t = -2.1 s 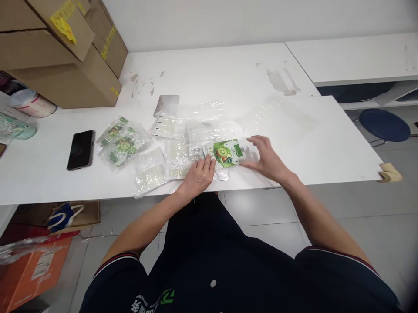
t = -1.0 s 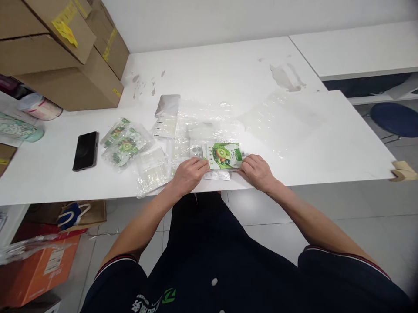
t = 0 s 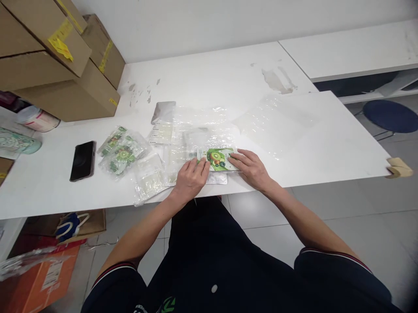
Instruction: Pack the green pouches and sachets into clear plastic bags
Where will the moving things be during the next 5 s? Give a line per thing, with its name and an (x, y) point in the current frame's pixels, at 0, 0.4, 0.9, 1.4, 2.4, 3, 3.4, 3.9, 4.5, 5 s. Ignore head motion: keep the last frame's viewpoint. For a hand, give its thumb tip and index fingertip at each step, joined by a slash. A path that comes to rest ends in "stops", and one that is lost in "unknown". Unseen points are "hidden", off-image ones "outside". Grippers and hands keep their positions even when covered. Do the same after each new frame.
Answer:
green kiwi pouch: (218, 159) (215, 152) (212, 144) (209, 145) (205, 140) (206, 139) (198, 152) (200, 153) (219, 107) (210, 117)
clear plastic bag: (202, 137) (204, 137) (206, 135) (200, 135) (203, 138) (202, 138) (193, 152) (198, 147) (216, 105) (210, 117)
left hand: (204, 170)/(211, 163) (198, 149)/(197, 154) (194, 140)/(198, 134) (191, 151)/(203, 143) (186, 132)/(188, 125) (186, 131)/(176, 133) (161, 91)/(170, 124) (191, 107)/(181, 115) (194, 90)/(201, 105) (170, 109)/(165, 111)
right hand: (238, 165)/(228, 160) (234, 150)/(231, 155) (219, 133)/(224, 136) (228, 152)/(217, 140) (218, 130)/(222, 129) (221, 130)/(226, 130) (213, 135)/(213, 136) (208, 148)/(206, 145) unknown

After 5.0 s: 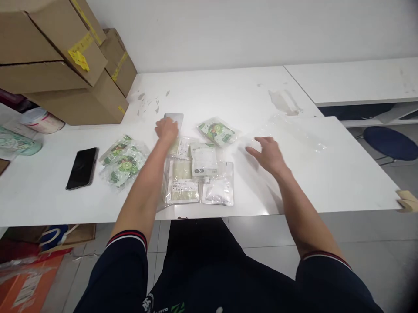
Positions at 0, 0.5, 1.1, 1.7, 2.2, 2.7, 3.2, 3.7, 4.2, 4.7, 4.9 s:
pale green and silver sachet: (174, 121) (169, 117) (41, 73) (205, 186) (194, 188) (189, 191) (186, 193) (174, 169) (179, 167) (176, 169) (175, 168)
clear plastic bag: (287, 139) (293, 146) (215, 119) (185, 172) (189, 172) (183, 175) (177, 178) (166, 171) (170, 158) stops
left hand: (179, 122)/(173, 123) (167, 118)/(160, 119) (52, 125)/(64, 136) (189, 197)/(187, 203) (172, 199)/(175, 201) (176, 218)/(180, 204) (170, 209)/(177, 204) (157, 165)/(159, 163) (162, 160)/(162, 157) (164, 162)/(162, 160) (162, 165)/(165, 165)
right hand: (246, 148)/(252, 139) (290, 157)/(287, 156) (218, 161)/(198, 162) (221, 199)/(213, 191) (224, 199)/(218, 193) (204, 211)/(198, 194) (202, 205)/(194, 192) (192, 158)/(191, 155) (188, 150)/(189, 148) (188, 174)/(180, 168) (187, 167)/(180, 166)

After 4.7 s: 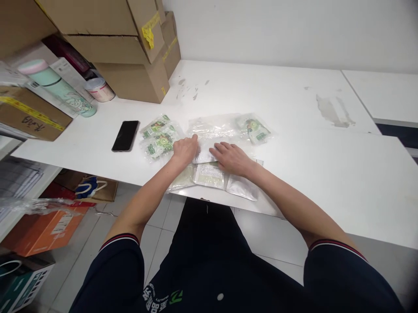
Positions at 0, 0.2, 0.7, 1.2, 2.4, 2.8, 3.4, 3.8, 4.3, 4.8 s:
pale green and silver sachet: (209, 151) (208, 150) (208, 157) (205, 146) (219, 143) (227, 142) (246, 139) (239, 178) (295, 170) (294, 171)
clear plastic bag: (214, 136) (214, 137) (208, 157) (210, 140) (219, 143) (227, 142) (247, 139) (241, 179) (295, 170) (295, 171)
left hand: (197, 144)/(195, 142) (195, 146)/(196, 147) (200, 160)/(199, 161) (196, 146)/(190, 152) (198, 154)/(205, 144) (205, 155)/(211, 143) (243, 171)/(233, 146) (236, 159)/(225, 167) (246, 198)/(247, 196) (239, 198)/(237, 199)
right hand: (218, 159)/(211, 152) (218, 153)/(211, 151) (223, 153)/(222, 158) (209, 152)/(207, 143) (240, 147)/(233, 138) (241, 145)/(232, 134) (253, 142)/(244, 136) (251, 173)/(245, 166) (308, 158)/(315, 152) (311, 160)/(303, 156)

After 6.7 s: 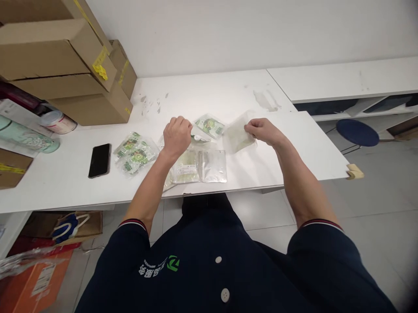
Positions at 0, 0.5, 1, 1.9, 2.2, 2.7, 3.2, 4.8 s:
green kiwi pouch: (211, 126) (211, 126) (210, 123) (207, 119) (215, 101) (215, 135) stops
pale green and silver sachet: (238, 135) (246, 156) stops
clear plastic bag: (211, 126) (211, 126) (210, 123) (208, 118) (216, 100) (229, 95) hidden hidden
clear plastic bag: (239, 131) (244, 97) (242, 108) (270, 115) (278, 125) (267, 117) hidden hidden
white-backed green pouch: (200, 135) (201, 125) (197, 142) stops
clear plastic bag: (199, 135) (197, 104) (226, 118) (270, 114) (279, 125) (267, 117) hidden hidden
left hand: (190, 125)/(190, 129) (214, 62)/(202, 72) (251, 79)/(253, 87) (218, 129)/(215, 126) (210, 76)/(207, 81) (212, 75)/(213, 82) (166, 142)/(166, 143) (175, 176)/(177, 179)
right hand: (244, 131)/(252, 133) (241, 86)/(248, 83) (242, 105)/(247, 103) (278, 114)/(271, 110) (280, 94)/(277, 101) (262, 75)/(255, 70) (252, 129)/(253, 123) (255, 154)/(263, 148)

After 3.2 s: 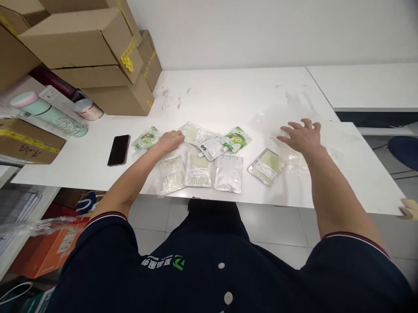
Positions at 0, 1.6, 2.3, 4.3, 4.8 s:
pale green foil sachet: (199, 169) (199, 169) (184, 128) (175, 150) (175, 150)
silver foil sachet: (229, 174) (229, 174) (228, 167) (205, 162) (205, 162)
clear plastic bag: (229, 174) (229, 174) (228, 167) (213, 89) hidden
left hand: (182, 140)/(182, 142) (185, 179)/(187, 181) (172, 116)/(173, 120) (192, 50)/(185, 68) (155, 173)/(149, 179)
right hand: (278, 137)/(281, 131) (278, 168)/(289, 163) (227, 182)/(227, 187) (226, 67)/(233, 70) unknown

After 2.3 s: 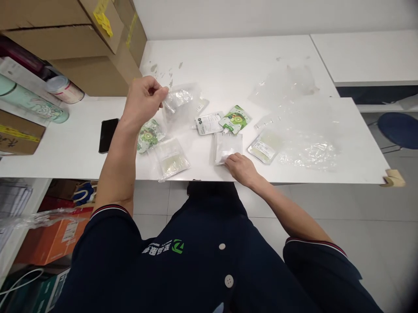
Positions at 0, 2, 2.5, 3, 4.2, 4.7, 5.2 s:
pale green foil sachet: (181, 104) (174, 127) stops
silver foil sachet: (228, 148) (204, 141) stops
pale green foil sachet: (172, 158) (172, 158) (171, 162) (186, 145) (217, 121) stops
green kiwi pouch: (150, 136) (150, 136) (150, 136) (150, 136) (143, 126) (167, 122) (167, 122)
clear plastic bag: (228, 148) (215, 50) hidden hidden hidden hidden hidden
bunch of clear plastic bags: hidden hidden (170, 162) (183, 140) hidden (210, 46) (241, 54)
left hand: (167, 90)/(168, 96) outside/(182, 10) (152, 157)/(146, 164) (175, 123)/(174, 130) (134, 105)/(127, 116) outside/(176, 41) (133, 138)/(134, 146)
right hand: (228, 163)/(227, 168) (233, 12)/(241, 18) unknown

